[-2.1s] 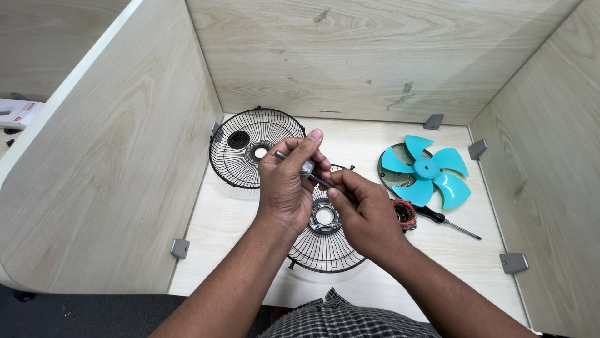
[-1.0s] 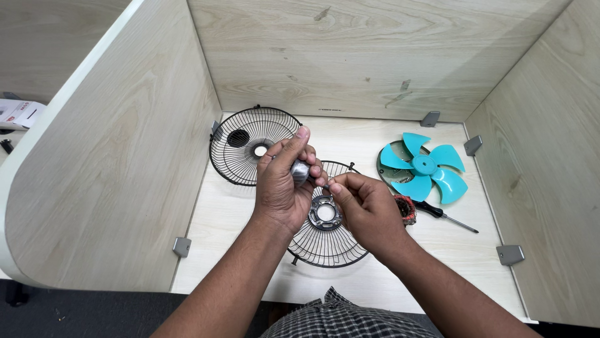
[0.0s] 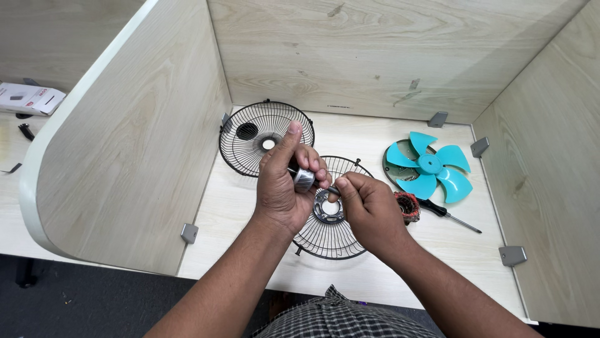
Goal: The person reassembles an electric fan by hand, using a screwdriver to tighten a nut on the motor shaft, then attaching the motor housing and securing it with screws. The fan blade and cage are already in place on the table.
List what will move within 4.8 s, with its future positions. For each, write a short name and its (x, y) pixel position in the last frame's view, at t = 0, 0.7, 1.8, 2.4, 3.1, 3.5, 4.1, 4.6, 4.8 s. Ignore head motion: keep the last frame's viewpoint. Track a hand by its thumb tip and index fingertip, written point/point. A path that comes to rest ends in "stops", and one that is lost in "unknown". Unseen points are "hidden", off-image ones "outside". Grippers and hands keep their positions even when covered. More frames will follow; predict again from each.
metal motor rotor with shaft: (304, 179) (304, 173) (312, 151) (303, 146) (307, 144) (312, 141) (334, 128) (319, 143) (299, 150)
left hand: (292, 124)/(296, 163) (288, 122)/(295, 155) (309, 106)/(308, 130) (303, 107)/(300, 124) (306, 106)/(305, 124) (316, 117)/(312, 112) (342, 141)/(337, 100) (331, 146)/(321, 128) (305, 145)/(304, 149)
right hand: (338, 181)/(332, 202) (331, 176)/(324, 197) (337, 170)/(332, 168) (334, 169)/(329, 170) (339, 170)/(335, 168) (338, 173)/(336, 160) (365, 158)/(348, 174) (359, 169)/(347, 170) (393, 177)/(390, 173)

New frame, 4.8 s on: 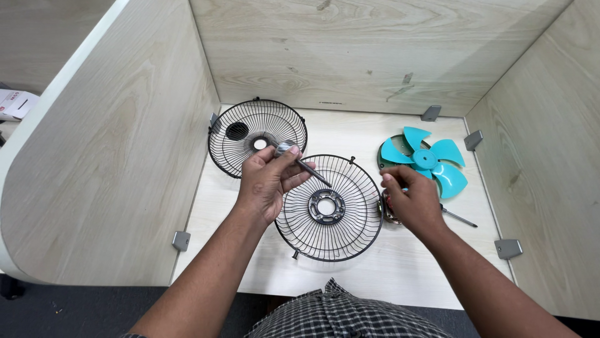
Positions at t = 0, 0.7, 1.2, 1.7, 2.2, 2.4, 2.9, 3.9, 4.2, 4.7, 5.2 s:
metal motor rotor with shaft: (289, 153) (288, 182) (299, 165) (303, 161) (314, 165) (309, 167) (318, 171) (308, 178) (308, 180) (305, 179) (301, 170)
black-handled screwdriver: (442, 209) (442, 209) (435, 198) (460, 187) (433, 155) (416, 143) (380, 136) (348, 157) (346, 163) (352, 163) (369, 151)
left hand: (295, 148)/(294, 151) (286, 169)/(294, 172) (279, 155)/(307, 158) (290, 149)/(309, 157) (313, 155)/(321, 153) (323, 167)/(323, 152) (332, 185)/(335, 166) (327, 179)/(310, 193) (320, 179)/(305, 197) (320, 180)/(301, 197) (316, 181)/(316, 156)
right hand: (387, 176)/(384, 172) (425, 214)/(420, 206) (433, 228)/(429, 225) (449, 210)/(459, 196) (429, 151)/(460, 120) (428, 136)/(445, 117) (401, 127)/(418, 116) (387, 126)/(382, 127) (387, 137)/(387, 140) (390, 143)/(388, 150) (396, 159)/(389, 150)

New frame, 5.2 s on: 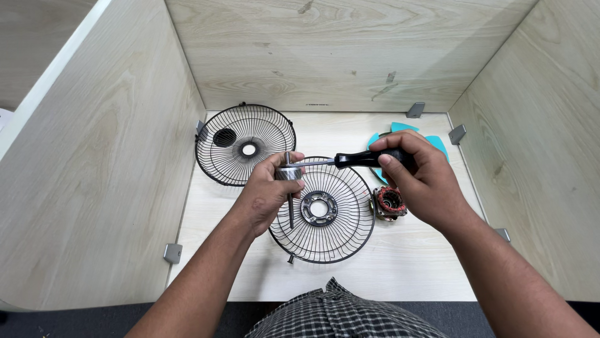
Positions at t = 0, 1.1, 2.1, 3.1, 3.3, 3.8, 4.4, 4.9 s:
metal motor rotor with shaft: (289, 174) (291, 172) (292, 172) (291, 175) (293, 182) (295, 197) (304, 188) (290, 170)
black-handled screwdriver: (341, 161) (354, 145) (353, 146) (355, 148) (355, 148) (356, 160) (362, 158) (350, 172)
left hand: (304, 185)/(303, 160) (295, 177)/(291, 154) (294, 183)/(287, 162) (289, 185)/(294, 185) (290, 190)/(295, 195) (291, 203)/(296, 208) (291, 196)/(292, 210) (281, 177)/(290, 188)
right hand: (381, 159)/(374, 150) (415, 138)/(406, 116) (412, 135)/(405, 120) (411, 119)/(394, 132) (404, 128)/(383, 122) (400, 140)/(384, 137) (407, 143)/(388, 138) (390, 163)/(371, 172)

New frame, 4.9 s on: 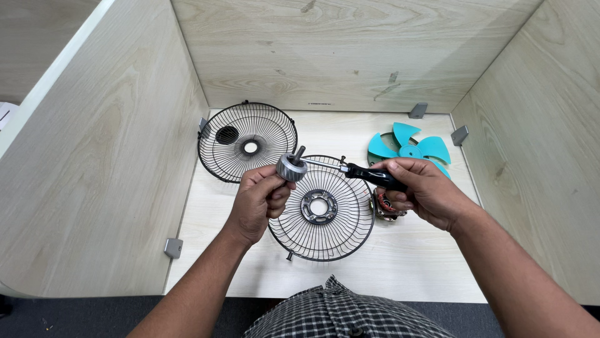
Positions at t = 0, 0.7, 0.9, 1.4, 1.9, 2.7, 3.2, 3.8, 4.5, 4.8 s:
metal motor rotor with shaft: (292, 168) (285, 165) (283, 164) (278, 168) (280, 168) (276, 170) (278, 173) (276, 170) (280, 172) (283, 173)
black-handled screwdriver: (352, 171) (350, 166) (338, 175) (340, 182) (334, 184) (330, 160) (327, 170) (327, 165) (320, 170) (316, 175)
left hand: (283, 175)/(292, 186) (279, 177)/(282, 183) (291, 190)/(281, 188) (298, 187)/(285, 189) (295, 184)/(289, 190) (293, 189)/(273, 193) (300, 183)/(294, 190) (301, 177)/(291, 189) (310, 178)/(299, 187) (310, 181)/(301, 186)
right hand: (391, 163)/(373, 171) (391, 171)/(376, 160) (375, 189)/(357, 176) (376, 196)/(358, 180) (366, 205)/(347, 187) (359, 192)/(349, 166) (341, 193)/(337, 183) (343, 189)/(340, 178) (335, 193)/(333, 177) (332, 198)/(329, 184)

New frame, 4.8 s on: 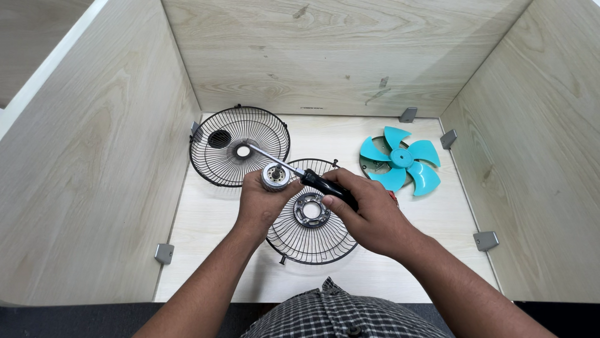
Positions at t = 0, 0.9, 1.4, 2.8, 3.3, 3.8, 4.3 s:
metal motor rotor with shaft: (276, 177) (286, 189) (288, 193) (273, 195) (276, 197) (283, 185) (290, 175)
black-handled screwdriver: (308, 177) (356, 138) (344, 146) (361, 192) (379, 187) (371, 176) (336, 165)
left hand: (302, 184)/(294, 189) (306, 200)/(295, 204) (309, 204)/(299, 207) (268, 195)/(273, 211) (271, 197)/(277, 213) (283, 197)/(292, 199) (292, 185)/(302, 187)
right hand: (324, 200)/(321, 186) (340, 147)/(339, 139) (331, 157)/(328, 150) (364, 210)/(365, 203) (388, 199)/(392, 188) (395, 193)/(393, 178) (361, 186)/(361, 185)

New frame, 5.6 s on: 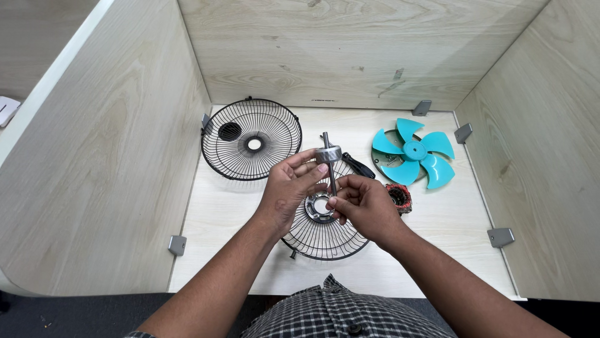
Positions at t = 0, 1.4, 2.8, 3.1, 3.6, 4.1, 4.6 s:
metal motor rotor with shaft: (328, 155) (316, 171) (308, 181) (315, 179) (325, 189) (325, 188) (304, 191)
left hand: (324, 167)/(322, 151) (320, 170)/(321, 168) (265, 148)/(320, 152) (291, 154)/(321, 163) (329, 192)/(323, 183) (332, 195)/(324, 182) (310, 189)/(307, 183)
right hand: (331, 200)/(328, 193) (337, 207)/(330, 214) (329, 211)/(321, 220) (336, 207)/(327, 210) (340, 210)/(333, 214) (343, 208)/(336, 212) (383, 215)/(397, 195)

